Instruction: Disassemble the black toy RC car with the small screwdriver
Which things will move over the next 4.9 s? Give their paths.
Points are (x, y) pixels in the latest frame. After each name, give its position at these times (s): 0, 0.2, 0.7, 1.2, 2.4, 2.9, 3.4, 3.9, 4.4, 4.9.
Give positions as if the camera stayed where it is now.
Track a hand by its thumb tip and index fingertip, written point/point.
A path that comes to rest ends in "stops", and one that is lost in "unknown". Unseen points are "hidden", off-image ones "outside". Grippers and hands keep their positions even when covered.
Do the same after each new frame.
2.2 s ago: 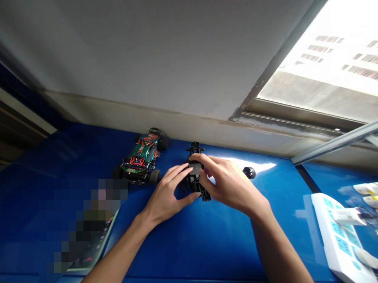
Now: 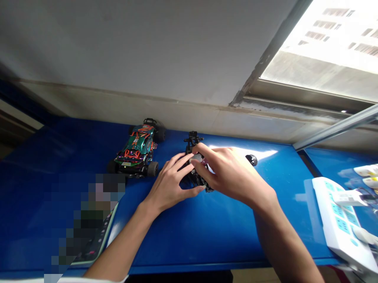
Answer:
right hand: (197, 161)/(194, 156) (199, 165)/(189, 154) (197, 162)/(194, 155) (200, 163)/(189, 151) (197, 162)/(193, 155) (199, 160)/(191, 151) (197, 163)/(188, 149) (196, 162)/(193, 157) (196, 162)/(193, 159) (200, 161)/(189, 150)

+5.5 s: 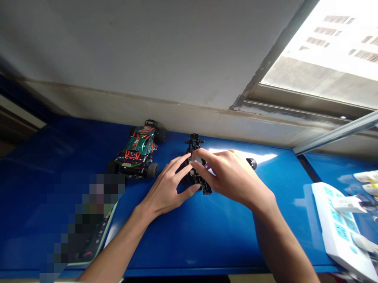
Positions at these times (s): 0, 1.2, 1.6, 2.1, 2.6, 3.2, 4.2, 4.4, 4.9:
right hand: (196, 164)/(195, 160) (196, 164)/(192, 157) (195, 165)/(191, 157) (195, 165)/(190, 160) (199, 167)/(187, 151) (197, 165)/(189, 157) (198, 166)/(190, 155) (199, 164)/(190, 156) (197, 165)/(188, 152)

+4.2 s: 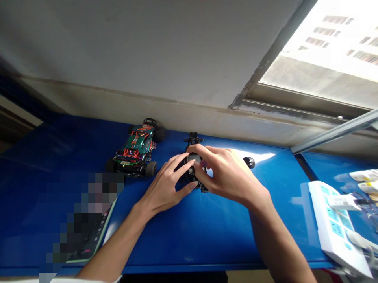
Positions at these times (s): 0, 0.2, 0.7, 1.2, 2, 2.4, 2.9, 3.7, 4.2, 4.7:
small red-handled screwdriver: (206, 167) (206, 167) (205, 166) (207, 162) (210, 155) (212, 155) (211, 157) (232, 147) (212, 171) (205, 181)
left hand: (195, 183)/(195, 162) (195, 183)/(195, 162) (195, 183)/(196, 162) (196, 184)/(195, 162) (186, 169)/(189, 163) (182, 168)/(186, 168) (177, 169)/(184, 165) (193, 186)/(193, 162) (191, 189)/(190, 167) (189, 186)/(191, 168)
right hand: (196, 164)/(188, 153) (198, 162)/(189, 154) (196, 163)/(187, 150) (191, 163)/(190, 158) (203, 158)/(195, 153) (204, 156)/(196, 152) (204, 156)/(195, 153) (226, 144)/(229, 146) (212, 169)/(209, 170) (206, 184)/(203, 183)

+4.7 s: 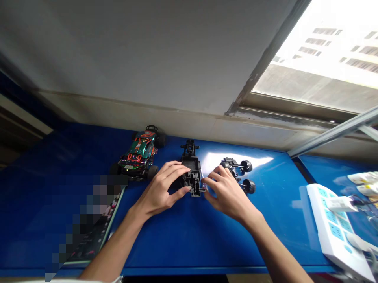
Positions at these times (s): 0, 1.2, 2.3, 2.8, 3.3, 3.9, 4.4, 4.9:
black toy car chassis: (191, 167) (192, 169) (190, 166) (201, 154) (189, 145) (191, 139) (193, 144) (190, 143)
left hand: (189, 188)/(191, 171) (196, 197)/(193, 174) (185, 174)/(185, 167) (194, 156)/(191, 156) (202, 133)/(198, 131) (192, 151)/(202, 128) (193, 154)/(203, 139) (196, 170)/(201, 160)
right hand: (205, 187)/(203, 186) (200, 181)/(196, 158) (205, 171)/(202, 163) (208, 171)/(217, 149) (214, 142)/(225, 123) (211, 138)/(213, 139) (212, 140)/(211, 150) (210, 150)/(209, 161)

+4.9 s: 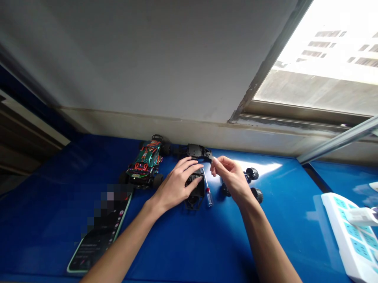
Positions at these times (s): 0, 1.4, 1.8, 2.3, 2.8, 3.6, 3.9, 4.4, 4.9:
black square interior plate: (196, 185) (193, 187) (195, 182) (174, 165) (173, 168) (191, 181) (192, 181) (188, 190) (189, 189)
toy car body shell with roll cage: (195, 195) (195, 195) (195, 195) (199, 188) (206, 184) (216, 175) (212, 179) (208, 183) (205, 181)
left hand: (200, 178)/(205, 168) (198, 196)/(199, 175) (197, 191)/(196, 170) (165, 160)/(171, 148) (162, 164)/(173, 153) (194, 194)/(189, 165) (193, 194)/(189, 164) (192, 198)/(193, 186) (191, 198)/(192, 190)
right hand: (212, 158)/(213, 169) (206, 169)/(207, 174) (204, 170)/(201, 165) (202, 185)/(201, 169) (211, 171)/(209, 169) (214, 168)/(210, 156) (213, 172)/(207, 159) (200, 186)/(201, 171) (199, 186)/(201, 172)

